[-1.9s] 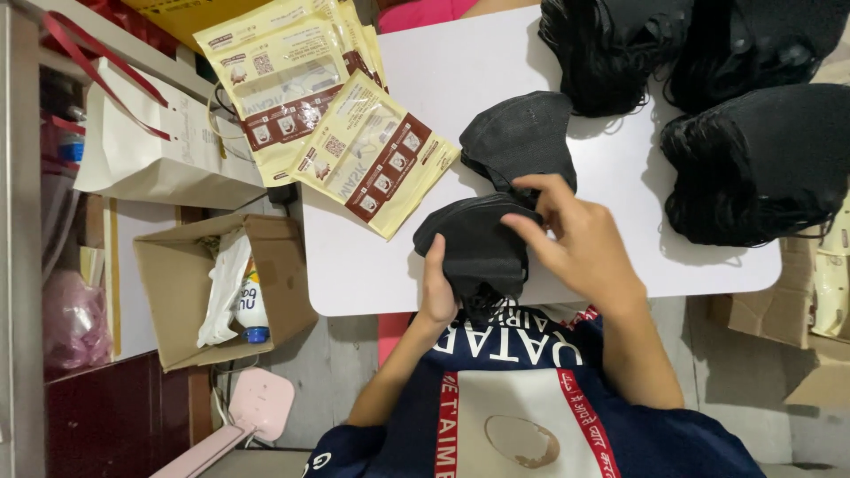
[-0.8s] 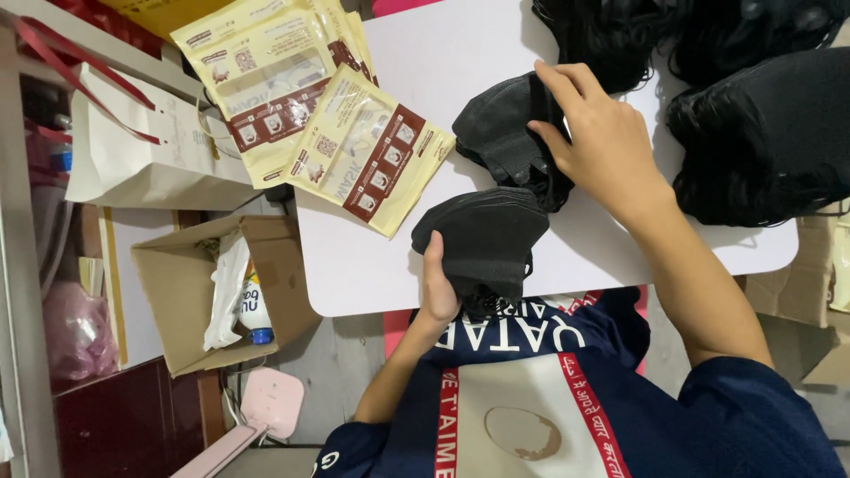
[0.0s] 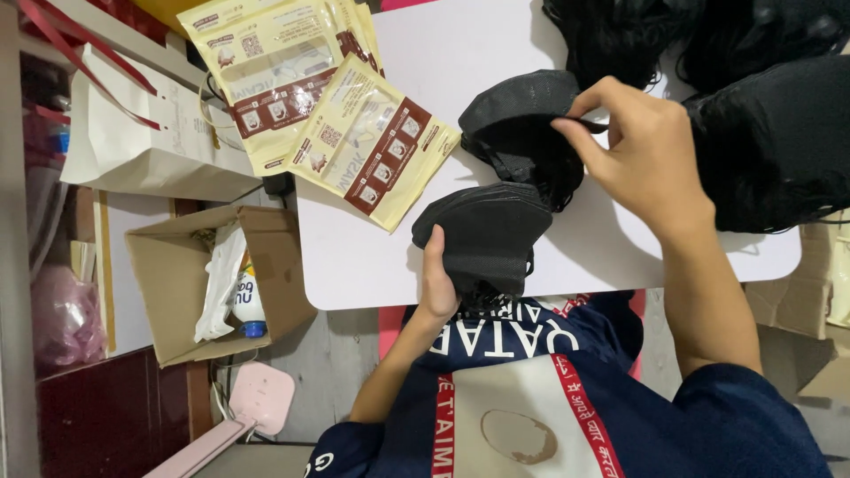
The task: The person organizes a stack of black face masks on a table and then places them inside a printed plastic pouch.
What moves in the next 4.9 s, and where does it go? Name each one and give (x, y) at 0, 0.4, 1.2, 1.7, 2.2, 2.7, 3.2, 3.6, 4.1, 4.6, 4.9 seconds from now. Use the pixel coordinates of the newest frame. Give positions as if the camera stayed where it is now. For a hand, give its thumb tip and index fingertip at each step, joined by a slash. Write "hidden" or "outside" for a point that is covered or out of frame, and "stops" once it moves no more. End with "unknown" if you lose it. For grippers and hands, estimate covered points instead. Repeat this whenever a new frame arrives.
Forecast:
stack of black face masks: (485, 238) (482, 235) (477, 248) (487, 241) (492, 247) (511, 265) (508, 255) (508, 253) (518, 280) (533, 299) (534, 295)
black face mask: (534, 133) (558, 119) (477, 252) (487, 245) (491, 253) hidden hidden hidden hidden hidden hidden
left hand: (433, 231)/(458, 210) (429, 229)/(455, 209) (412, 245)/(440, 220) (461, 247)/(458, 215) (457, 261)/(468, 234) (511, 289)/(503, 225) (515, 280)/(502, 231) (503, 273)/(495, 237) (503, 285)/(508, 261) (536, 323)/(517, 284) (535, 326)/(519, 264)
right hand: (564, 119)/(580, 115) (610, 87)/(628, 83) (510, 215)/(514, 202) (508, 200)/(525, 174) (511, 243)/(521, 221) (541, 279)/(524, 236) (524, 278)/(520, 206) (527, 270)/(523, 202) (529, 284)/(521, 220) (523, 311)/(528, 283) (530, 304)/(541, 281)

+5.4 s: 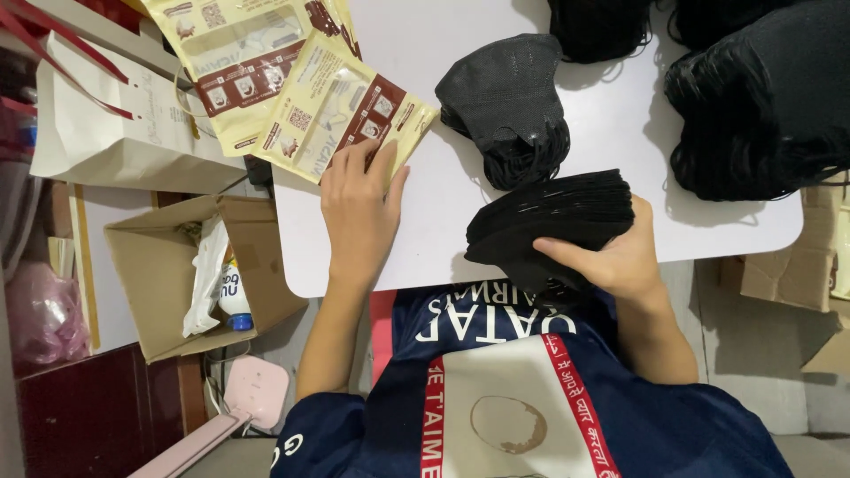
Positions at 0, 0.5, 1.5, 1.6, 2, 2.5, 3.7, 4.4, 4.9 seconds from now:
stack of black face masks: (550, 228) (544, 227) (472, 268) (479, 271) (477, 244) (474, 220) (477, 252) stops
yellow printed plastic pouch: (344, 117) (348, 126) (422, 117) (422, 115) (405, 105) (411, 101) (415, 171) (438, 168) (396, 177)
left hand: (409, 168)/(396, 147) (408, 172)/(406, 147) (434, 227)/(424, 230) (428, 237)/(414, 241) (441, 190)/(406, 234) (441, 186)/(405, 222) (457, 285)/(389, 303) (434, 235)/(417, 216) (433, 240)/(415, 209)
right hand: (536, 241)/(554, 227) (529, 241)/(548, 220) (475, 275)/(444, 230) (480, 274)/(453, 216) (470, 264)/(459, 204) (473, 240)/(468, 198) (466, 240)/(472, 217) (464, 248)/(480, 192) (460, 247)/(494, 182)

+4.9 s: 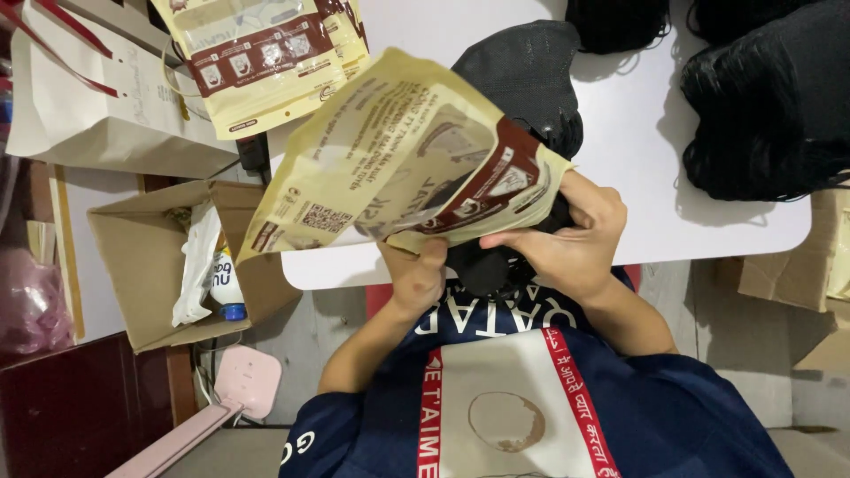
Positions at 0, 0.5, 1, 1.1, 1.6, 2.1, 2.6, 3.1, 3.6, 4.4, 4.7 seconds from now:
stack of black face masks: (485, 239) (481, 227) (493, 225) (495, 223) (485, 164) (499, 148) (394, 118) (475, 158) (487, 143) (511, 166) (505, 162)
yellow printed plastic pouch: (409, 162) (388, 129) (415, 145) (419, 156) (471, 147) (493, 138) (420, 109) (427, 147) (477, 141) (478, 171) (472, 169)
left hand: (442, 230)/(423, 196) (419, 214)/(397, 159) (457, 215)/(433, 176) (462, 217)/(444, 180) (527, 223)/(508, 169) (531, 207)/(519, 163) (446, 169)/(445, 131) (466, 201)/(513, 124) (510, 190)/(513, 166) (533, 198)/(518, 181) (538, 194)/(525, 163)
right hand: (471, 238)/(510, 172) (462, 223)/(475, 153) (489, 194)/(512, 167) (490, 189)/(512, 166) (492, 198)/(520, 176) (507, 196)/(501, 171) (550, 184)/(543, 143) (518, 197)/(524, 158) (555, 171)/(526, 123) (571, 168)/(527, 149) (565, 169)/(524, 149)

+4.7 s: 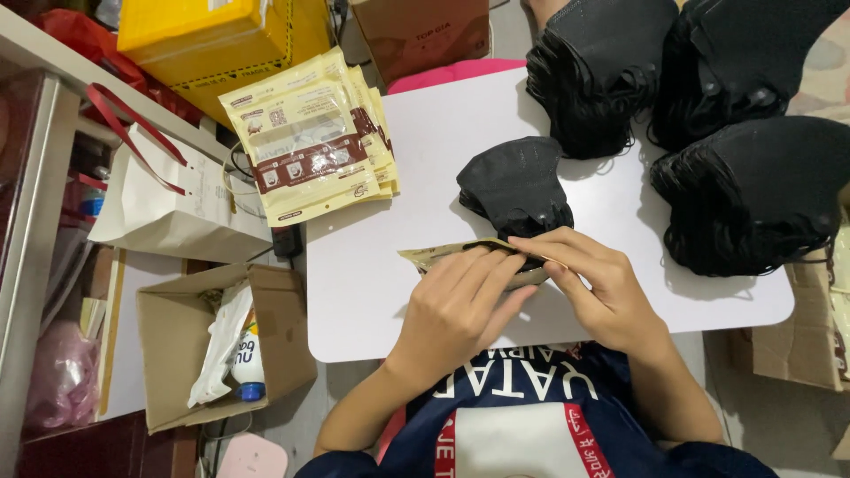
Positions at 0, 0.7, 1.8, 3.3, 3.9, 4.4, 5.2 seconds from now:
stack of black face masks: (502, 255) hidden (531, 331) hidden hidden hidden hidden
yellow printed plastic pouch: (475, 260) (491, 268) (528, 336) (335, 228) (756, 291) hidden hidden
left hand: (529, 281)/(518, 256) (518, 291)/(512, 273) (478, 329)/(482, 333) (292, 210)/(276, 198) (543, 306)/(525, 205) (457, 197)/(464, 172) (488, 202)/(465, 157)
right hand: (551, 261)/(517, 244) (549, 279)/(537, 268) (553, 355)/(553, 316) (551, 330)/(541, 300) (715, 345)/(722, 290) (835, 267)/outside (593, 287)/(592, 276)

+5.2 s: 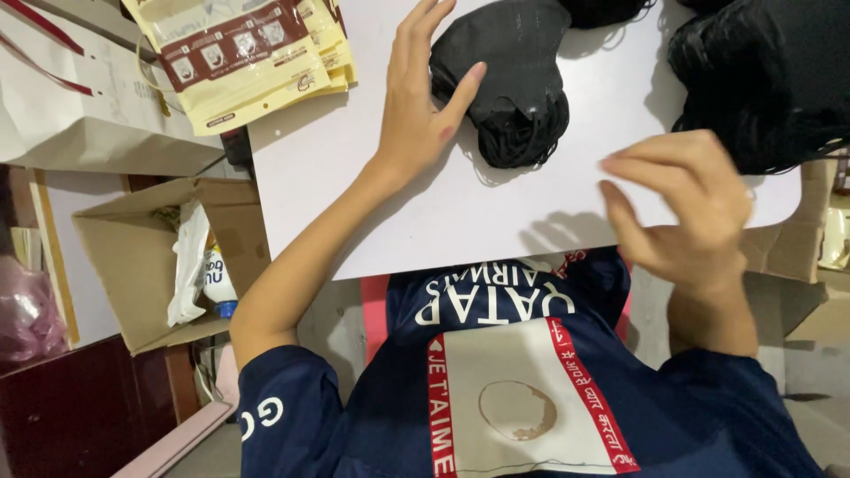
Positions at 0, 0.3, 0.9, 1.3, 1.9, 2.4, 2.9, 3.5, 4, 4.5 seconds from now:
black face mask: (505, 56) (505, 56) (492, 54) (500, 54) (483, 50) (475, 72) (463, 103) (429, 111) (401, 164) (396, 166)
left hand: (481, 71)/(450, 3) (465, 61)/(441, 1) (471, 61)/(461, 1) (450, 38)/(457, 1) (429, 18)/outside (418, 39)/(423, 15) (431, 85)/(412, 71) (406, 72)/(442, 7) (340, 144)/(361, 88) (340, 152)/(352, 98)
right hand: (607, 176)/(609, 163) (556, 182)/(555, 193) (508, 65)/outside (502, 30)/outside outside outside (499, 30)/(493, 14) (475, 34)/outside (512, 34)/outside (519, 15)/outside

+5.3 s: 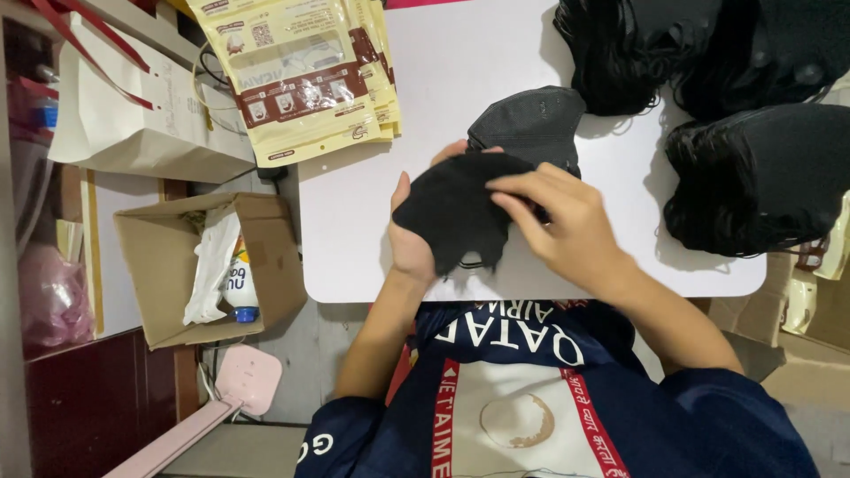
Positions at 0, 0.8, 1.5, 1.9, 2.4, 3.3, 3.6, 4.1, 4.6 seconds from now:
black face mask: (461, 208) (459, 199) (469, 210) (468, 210) (457, 211) (450, 231) (448, 231) (449, 230) hidden
black face mask: (531, 123) (531, 123) (531, 123) (531, 123) (531, 123) (532, 134) (536, 138) (552, 148) (450, 240)
left hand: (409, 172)/(462, 137) (444, 191)/(439, 134) (454, 204)/(461, 152) (456, 199)/(463, 154) (443, 203)/(448, 161) (434, 224)/(442, 190) (434, 223)/(442, 188) (426, 217)/(442, 188) (410, 219)/(436, 193)
right hand: (503, 196)/(494, 189) (520, 176)/(529, 191) (511, 182)/(531, 212) (513, 181)/(534, 215) (574, 138)/(587, 127) (559, 148)/(584, 108) (570, 149)/(600, 118) (604, 144)/(611, 128) (490, 230)/(503, 229)

